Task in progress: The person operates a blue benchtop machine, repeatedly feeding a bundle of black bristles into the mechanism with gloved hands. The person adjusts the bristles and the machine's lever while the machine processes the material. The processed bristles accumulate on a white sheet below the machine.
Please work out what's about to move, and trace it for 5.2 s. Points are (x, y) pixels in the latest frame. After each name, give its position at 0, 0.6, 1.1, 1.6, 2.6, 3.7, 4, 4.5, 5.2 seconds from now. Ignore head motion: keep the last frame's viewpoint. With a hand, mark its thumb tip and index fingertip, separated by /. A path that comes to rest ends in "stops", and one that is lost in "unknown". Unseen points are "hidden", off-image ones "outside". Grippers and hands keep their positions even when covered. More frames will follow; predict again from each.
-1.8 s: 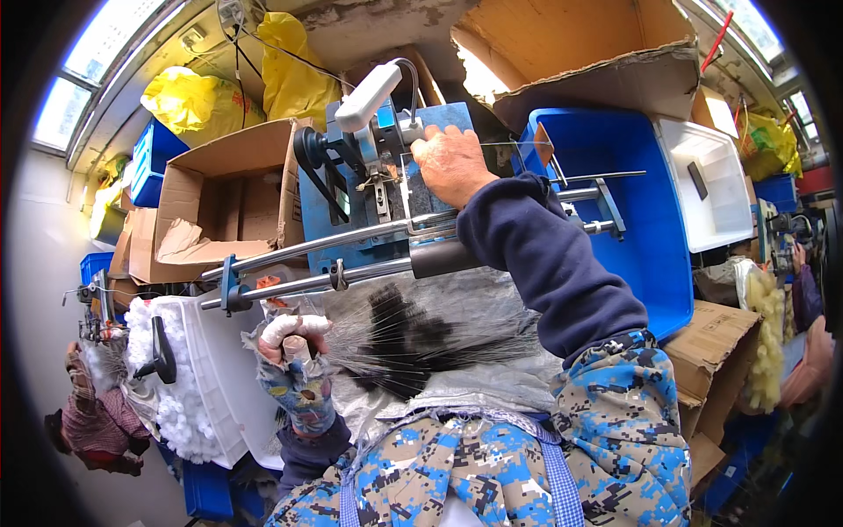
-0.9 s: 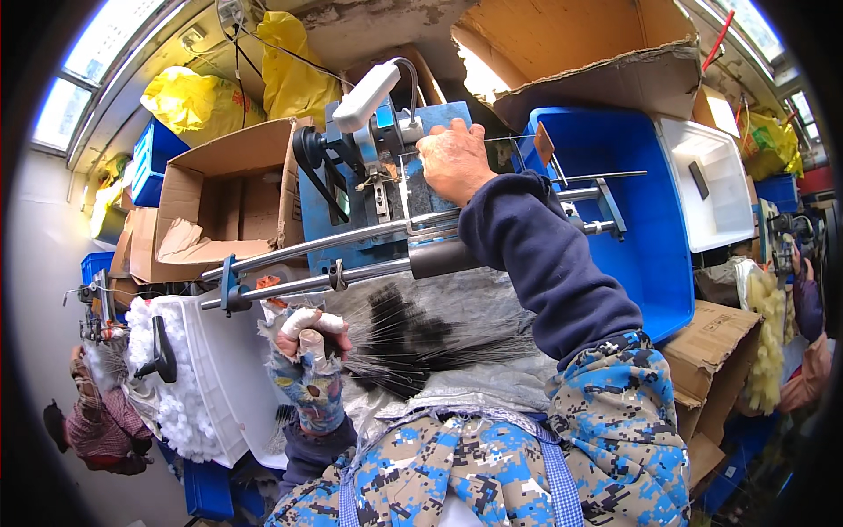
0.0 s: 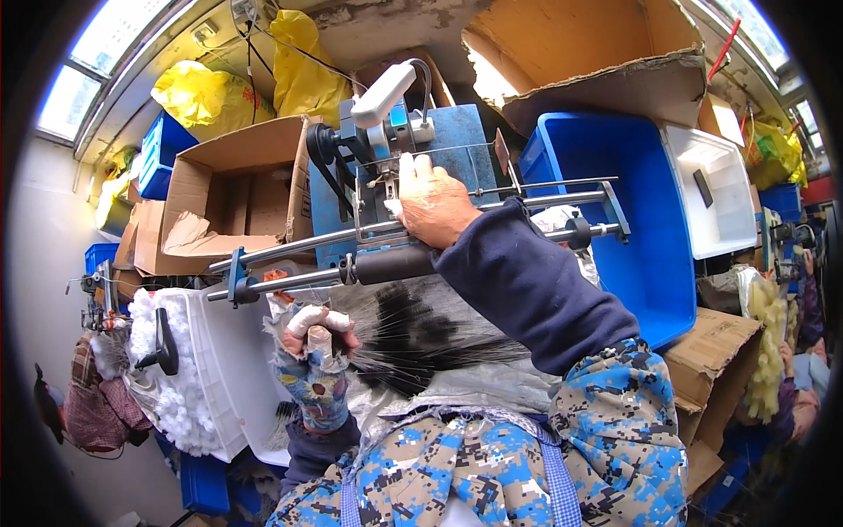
bundle of black bristle wire brushes: (391, 343) (380, 343) (392, 344) (397, 341) (401, 338) (395, 340) (392, 342) (410, 358) (394, 341)
sliding carriage with gray handle: (402, 263) (464, 253) (464, 253) (464, 253) (464, 253) (435, 257) (463, 252) stops
thin wire brush: (435, 149) (467, 159) hidden hidden hidden hidden hidden hidden hidden
thin wire brush: hidden hidden (399, 310) (497, 143) (489, 143) (453, 149) (471, 146) hidden hidden
left hand: (311, 330)/(319, 306) (241, 344)/(245, 317) (361, 328)/(350, 307) (378, 332)/(378, 296) (381, 335)/(376, 313) (368, 339)/(358, 315) (367, 334)/(360, 307) (392, 327)/(386, 308) (371, 337)/(368, 309)
right hand: (394, 206)/(411, 162) (503, 173)/(495, 171) (422, 316)/(398, 286) (438, 157)/(436, 154) (434, 159)/(427, 153) (435, 206)/(444, 170) (483, 155)/(482, 141) (422, 324)/(410, 297) (442, 159)/(440, 153)

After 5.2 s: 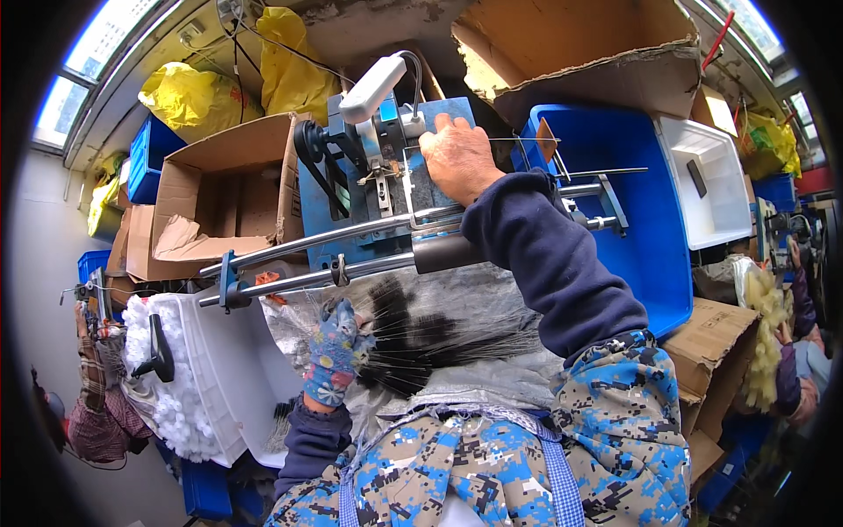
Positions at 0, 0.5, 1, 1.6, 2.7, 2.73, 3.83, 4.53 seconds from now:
bundle of black bristle wire brushes: (390, 340) (398, 335) (402, 335) (403, 335) (408, 337) (408, 338) (415, 343) (408, 338)
sliding carriage with gray handle: (457, 252) (457, 252) (457, 252) (457, 252) (457, 252) (457, 252) (386, 265) (461, 252)
thin wire brush: (493, 138) (491, 139) (486, 139) (481, 139) (483, 139) (482, 140) (423, 143) (469, 138)
left hand: (366, 337)/(363, 308) (385, 336)/(387, 321) (394, 339)/(397, 322) (397, 341)/(400, 324) (404, 341)/(406, 323) (403, 340)/(406, 323) (410, 349)/(415, 336) (398, 359)/(396, 337)
right hand: (435, 153)/(434, 148) (433, 155)/(430, 150) (431, 154)/(426, 151) (427, 153)/(423, 152) (425, 155)/(422, 153) (423, 155)/(420, 154) (382, 207)/(400, 160) (499, 147)/(495, 143)

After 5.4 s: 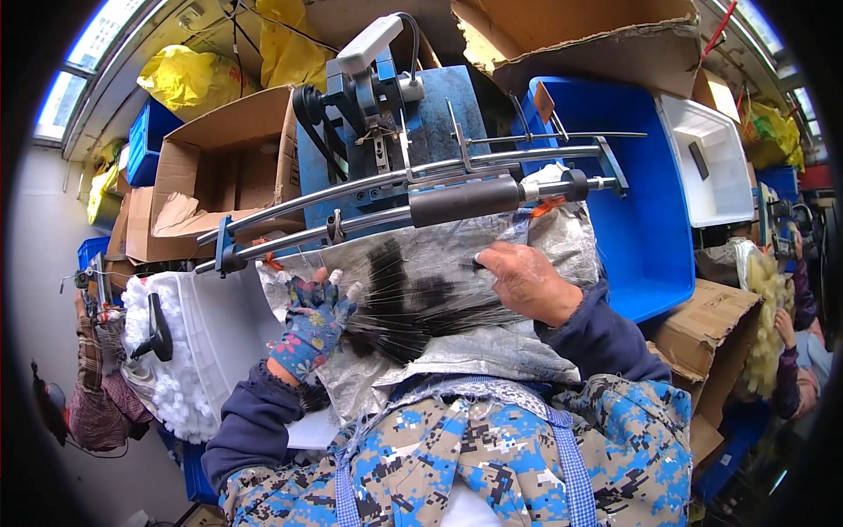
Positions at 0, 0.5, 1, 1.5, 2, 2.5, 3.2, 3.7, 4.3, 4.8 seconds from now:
bundle of black bristle wire brushes: (382, 306) (348, 301) (361, 288) (362, 280) (355, 284) (351, 278) (357, 276) stops
sliding carriage with gray handle: (464, 202) (464, 202) (464, 202) (464, 202) (464, 202) (464, 202) (464, 202) (458, 198) (388, 208) (460, 195)
thin wire brush: hidden hidden hidden (495, 105) (490, 102) (490, 103) (488, 102) (465, 104) (427, 106) (467, 100)
thin wire brush: hidden hidden hidden hidden hidden (354, 323) (365, 317) (358, 324) (370, 315) (376, 306)
left hand: (342, 315)/(345, 282) (312, 338)/(310, 298) (349, 320)/(332, 290) (340, 311)/(330, 281) (312, 309)/(292, 282) (307, 297)/(260, 258) (335, 295)/(293, 254) (330, 300)/(292, 263) (339, 294)/(302, 255) (337, 282)/(296, 250)
right hand: (498, 274)/(485, 265) (482, 292)/(479, 286) (495, 268)/(483, 258) (437, 114)/(433, 107) (433, 117)/(429, 112) (434, 115)/(429, 110) (432, 116)/(427, 111) (444, 140)/(453, 105) (385, 162)/(405, 116) (483, 104)/(482, 96)

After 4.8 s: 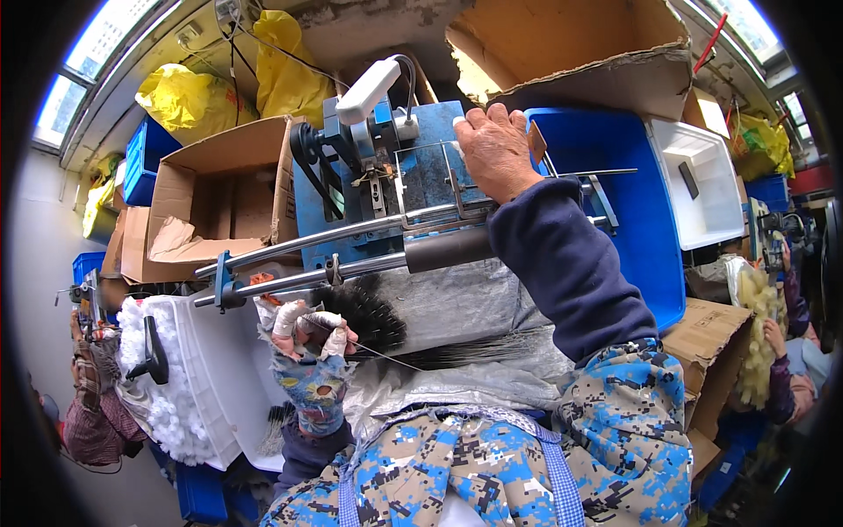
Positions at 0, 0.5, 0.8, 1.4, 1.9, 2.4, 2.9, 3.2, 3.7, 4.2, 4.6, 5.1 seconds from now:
sliding carriage with gray handle: (456, 248) (456, 248) (456, 248) (456, 248) (456, 248) (456, 248) (448, 251) (390, 262) (447, 252) stops
thin wire brush: (371, 352) (452, 230) (498, 162) (481, 145) (481, 143) (472, 138) (456, 144) (420, 146) (451, 144) hidden hidden hidden
thin wire brush: hidden hidden hidden hidden hidden hidden (363, 359) (356, 365) (364, 362) (381, 352) (502, 170) (475, 141)
left hand: (333, 330)/(292, 299) (369, 332)/(330, 309) (349, 330)/(345, 297) (354, 329)/(350, 294) (339, 321)/(344, 295) (265, 337)/(213, 307) (306, 323)/(265, 290) (304, 328)/(268, 299) (306, 324)/(277, 302) (333, 333)/(309, 322) (361, 357)/(362, 333) (337, 350)/(321, 315)
right hand: (470, 145)/(468, 136) (398, 355)/(373, 318) (430, 171)/(422, 163) (424, 161)/(423, 155) (421, 160)/(421, 154) (415, 156)/(411, 152) (434, 199)/(445, 164) (376, 202)/(394, 161) (459, 155)/(465, 135) (430, 350)/(403, 319) (432, 179)/(423, 171) (416, 160)/(411, 156)

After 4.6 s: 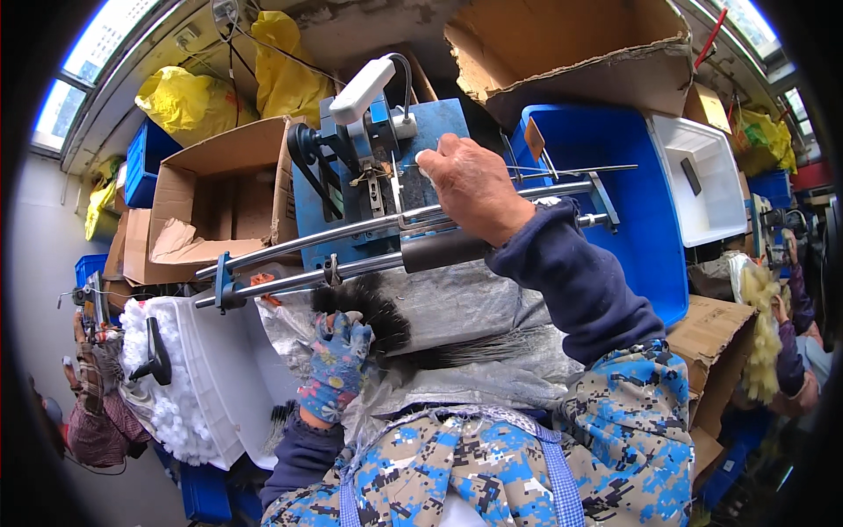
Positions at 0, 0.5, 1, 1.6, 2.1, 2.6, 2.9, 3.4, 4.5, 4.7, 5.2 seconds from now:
bundle of black bristle wire brushes: (366, 316) (362, 318) (354, 318) (355, 319) (357, 305) (357, 305) (357, 305) (357, 305) (357, 305) (373, 334) (372, 315)
sliding carriage with gray handle: (453, 249) (453, 249) (453, 249) (450, 249) (474, 244) (435, 243) (407, 249) hidden (455, 246) stops
thin wire brush: (508, 167) (482, 137) (481, 139) (459, 139) (474, 138) (465, 137) (444, 141) hidden (425, 310) hidden hidden
thin wire brush: hidden hidden hidden hidden hidden hidden hidden hidden hidden (385, 343) (501, 141)
left hand: (365, 352)/(367, 328) (341, 345)/(326, 310) (305, 346)/(241, 306) (292, 338)/(275, 298) (452, 241)/(456, 201) (603, 210)/(602, 174) (588, 217)/(592, 182) (449, 137)/(469, 141) (224, 338)/(221, 318) (347, 323)/(338, 307) (354, 314)/(331, 279)
right hand: (439, 176)/(429, 167) (423, 156)/(419, 153) (425, 155)/(418, 151) (437, 181)/(448, 146) (443, 190)/(451, 152) (425, 194)/(442, 146) (408, 196)/(426, 149) (412, 194)/(427, 163) (566, 299)/(546, 283) (446, 353)/(421, 316) (436, 155)/(432, 150)

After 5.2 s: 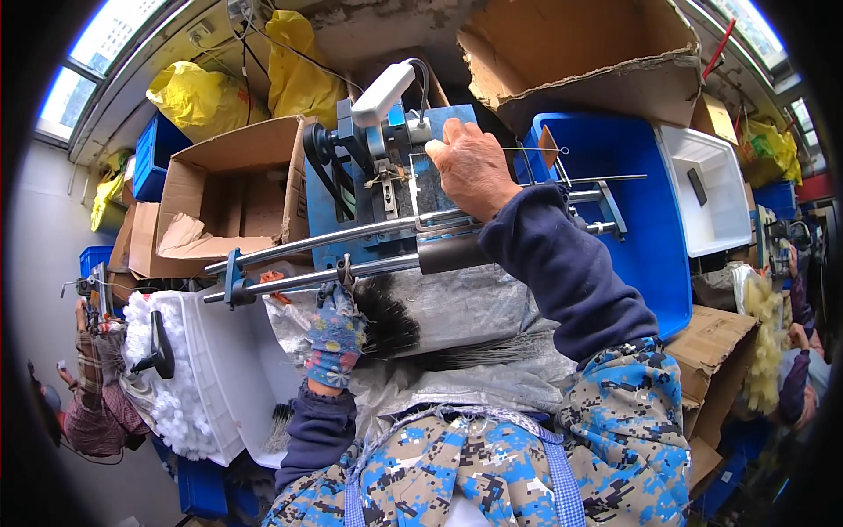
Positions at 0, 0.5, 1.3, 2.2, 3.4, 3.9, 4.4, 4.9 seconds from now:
bundle of black bristle wire brushes: (378, 319) (360, 324) (368, 320) (371, 325) (378, 320) (379, 321) (366, 318) (383, 319)
sliding carriage with gray handle: (464, 252) (464, 252) (464, 252) (391, 264) (461, 255) (461, 255) (461, 255) (441, 257)
thin wire brush: (507, 148) (497, 147) (486, 143) (431, 151) hidden hidden hidden hidden
thin wire brush: hidden hidden (369, 362) (368, 356) (522, 184) (500, 146) (494, 141) (464, 146)
left hand: (359, 318)/(337, 282) (299, 325)/(277, 307) (321, 333)/(282, 294) (326, 329)/(283, 292) (377, 350)/(377, 315) (351, 328)/(355, 298) (300, 343)/(234, 310) (335, 331)/(294, 294)
right hand: (443, 161)/(439, 156) (439, 163)/(437, 157) (429, 157)/(425, 152) (386, 208)/(403, 166) (444, 187)/(436, 176) (439, 161)/(436, 157) (440, 163)/(435, 146) (433, 204)/(447, 162)

